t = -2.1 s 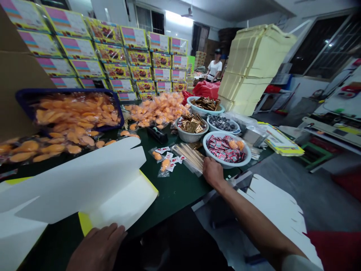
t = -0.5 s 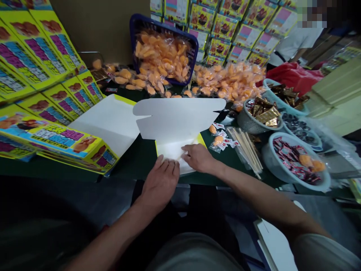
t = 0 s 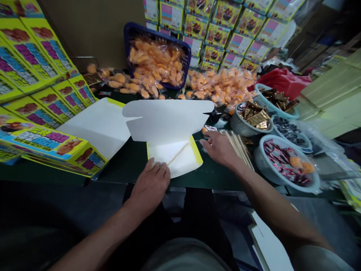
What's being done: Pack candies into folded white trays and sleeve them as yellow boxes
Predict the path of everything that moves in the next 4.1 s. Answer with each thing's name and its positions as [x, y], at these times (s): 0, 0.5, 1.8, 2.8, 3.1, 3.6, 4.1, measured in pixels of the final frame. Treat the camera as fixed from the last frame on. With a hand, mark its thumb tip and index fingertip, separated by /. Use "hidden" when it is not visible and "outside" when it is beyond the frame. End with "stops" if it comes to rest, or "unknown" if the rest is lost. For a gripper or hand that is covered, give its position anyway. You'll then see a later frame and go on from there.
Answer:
yellow carton with white interior: [171, 145] [172, 146] [171, 147] [168, 150] [167, 148] [163, 145] [164, 146]
wrapped wooden stick: [178, 154] [180, 154] [178, 156] [160, 170] [168, 163] [180, 152] [181, 152]
left hand: [161, 177]/[170, 170] [162, 177]/[169, 170] [163, 178]/[173, 168] [155, 209]/[164, 201] [171, 184]/[172, 166] [169, 173]/[170, 168] [167, 176]/[170, 170]
right hand: [202, 140]/[202, 135] [219, 146]/[218, 151] unknown

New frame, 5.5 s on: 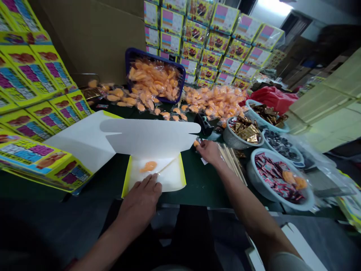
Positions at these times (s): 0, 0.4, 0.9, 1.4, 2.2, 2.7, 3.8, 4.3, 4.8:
yellow carton with white interior: [155, 159] [156, 161] [157, 160] [155, 160] [155, 157] [164, 151] stops
wrapped orange wing candy: [196, 144] [205, 154] hidden hidden [163, 168] stops
left hand: [152, 192]/[159, 186] [155, 192]/[160, 186] [158, 193]/[161, 188] [157, 194]/[163, 189] [152, 192]/[158, 184] [180, 229]/[189, 224] unknown
right hand: [198, 146]/[200, 149] [206, 159]/[210, 158] [169, 174]/[174, 176] [168, 181]/[163, 184] [201, 186]/[193, 182] [202, 190]/[199, 187] [240, 184]/[238, 180] [276, 165]/[271, 156] [285, 157]/[278, 154]

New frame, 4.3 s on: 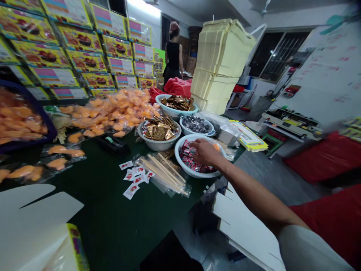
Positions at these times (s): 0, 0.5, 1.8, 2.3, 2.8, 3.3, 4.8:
small foil tray: hidden hidden [226, 128] [215, 146] [198, 176] [168, 230] [152, 227]
small white sauce sachet: [131, 191] [131, 191] [131, 191] [131, 191] [135, 193] [131, 197] [152, 222]
right hand: [196, 153]/[191, 147] [198, 142]/[194, 141] [230, 132]/[230, 131] unknown

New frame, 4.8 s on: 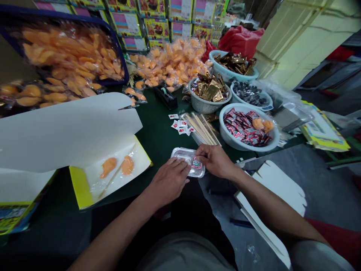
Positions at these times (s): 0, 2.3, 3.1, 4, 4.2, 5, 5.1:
red patterned candy packet: [196, 163] [188, 159] hidden hidden hidden hidden hidden
wrapped dark candy: hidden [248, 83] [190, 162] stops
small wrapped orange candy: [258, 123] [258, 123] [258, 123] [263, 112] [256, 114] [246, 113] [234, 129]
small wrapped orange candy: [268, 126] [268, 126] [268, 126] [276, 112] [267, 115] [270, 120] [264, 129]
left hand: [188, 180]/[192, 168] [184, 174]/[188, 164] [183, 174]/[188, 166] [180, 168]/[190, 162] [180, 168]/[190, 162] [195, 177]/[194, 157] [219, 174]/[203, 140]
right hand: [197, 158]/[198, 158] [242, 84]/[247, 80] [193, 159]/[191, 161] [285, 106]/[279, 113] [279, 105]/[274, 112] [276, 110]/[275, 112] [272, 122]/[269, 123]

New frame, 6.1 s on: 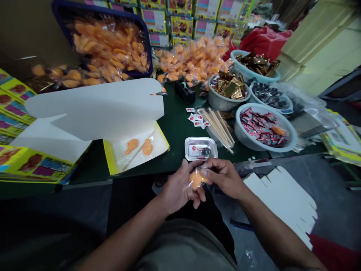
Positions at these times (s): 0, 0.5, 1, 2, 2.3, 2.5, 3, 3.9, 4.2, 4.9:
small foil tray: [201, 149] [201, 149] [197, 147] [200, 147] [198, 147] [199, 147] [200, 147] [196, 143] stops
small wrapped orange candy: [196, 178] [210, 166] [203, 154] [202, 153] [202, 153] [202, 153] [201, 150] [197, 143] [195, 140] hidden
gold foil packet: hidden hidden hidden [207, 139] [201, 147] [202, 148] [206, 134] [204, 142] [204, 141] [199, 144]
left hand: [191, 162]/[206, 164] [194, 173]/[192, 162] [196, 160]/[203, 149] [196, 162]/[190, 141] [196, 162]/[203, 151] [194, 160]/[202, 151] [196, 163]/[204, 156] [199, 159]/[202, 148] [196, 159]/[198, 146] [193, 157]/[196, 141]
right hand: [202, 171]/[202, 173] [213, 159]/[214, 157] [204, 144]/[201, 141] [218, 134]/[219, 124] [209, 148]/[209, 142] [207, 158]/[208, 143] [210, 143]/[210, 135] [208, 149]/[209, 141] [209, 148]/[211, 140] [195, 158]/[196, 136]

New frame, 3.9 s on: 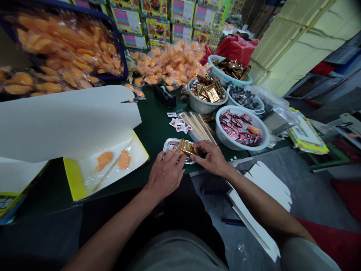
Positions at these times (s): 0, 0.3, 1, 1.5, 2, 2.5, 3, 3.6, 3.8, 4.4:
yellow carton with white interior: [100, 149] [100, 149] [100, 149] [100, 149] [87, 158] [93, 157] [76, 162] [108, 160] [109, 164] [110, 180]
small foil tray: [180, 151] [180, 150] [181, 150] [184, 151] [125, 158] [118, 164] [126, 163] [126, 163] [126, 163] hidden
gold foil packet: [188, 148] [189, 146] [184, 151] [185, 152] [128, 158] [119, 166] [128, 161] [128, 161] [128, 161] hidden
left hand: [183, 168]/[185, 155] [180, 168]/[182, 154] [177, 166]/[179, 149] [159, 182]/[160, 163] [109, 198]/[112, 188] [107, 195]/[99, 178] [32, 186]/outside [58, 160]/[57, 157] [63, 170]/[64, 163] [78, 196]/[76, 171]
right hand: [192, 156]/[192, 148] [193, 155]/[194, 147] [179, 168]/[178, 144] [183, 163]/[175, 144] [123, 175]/[87, 160] [111, 180]/[79, 168] [123, 125]/[137, 109] [140, 129]/[143, 130] [142, 137]/[139, 133] [145, 183]/[138, 157]

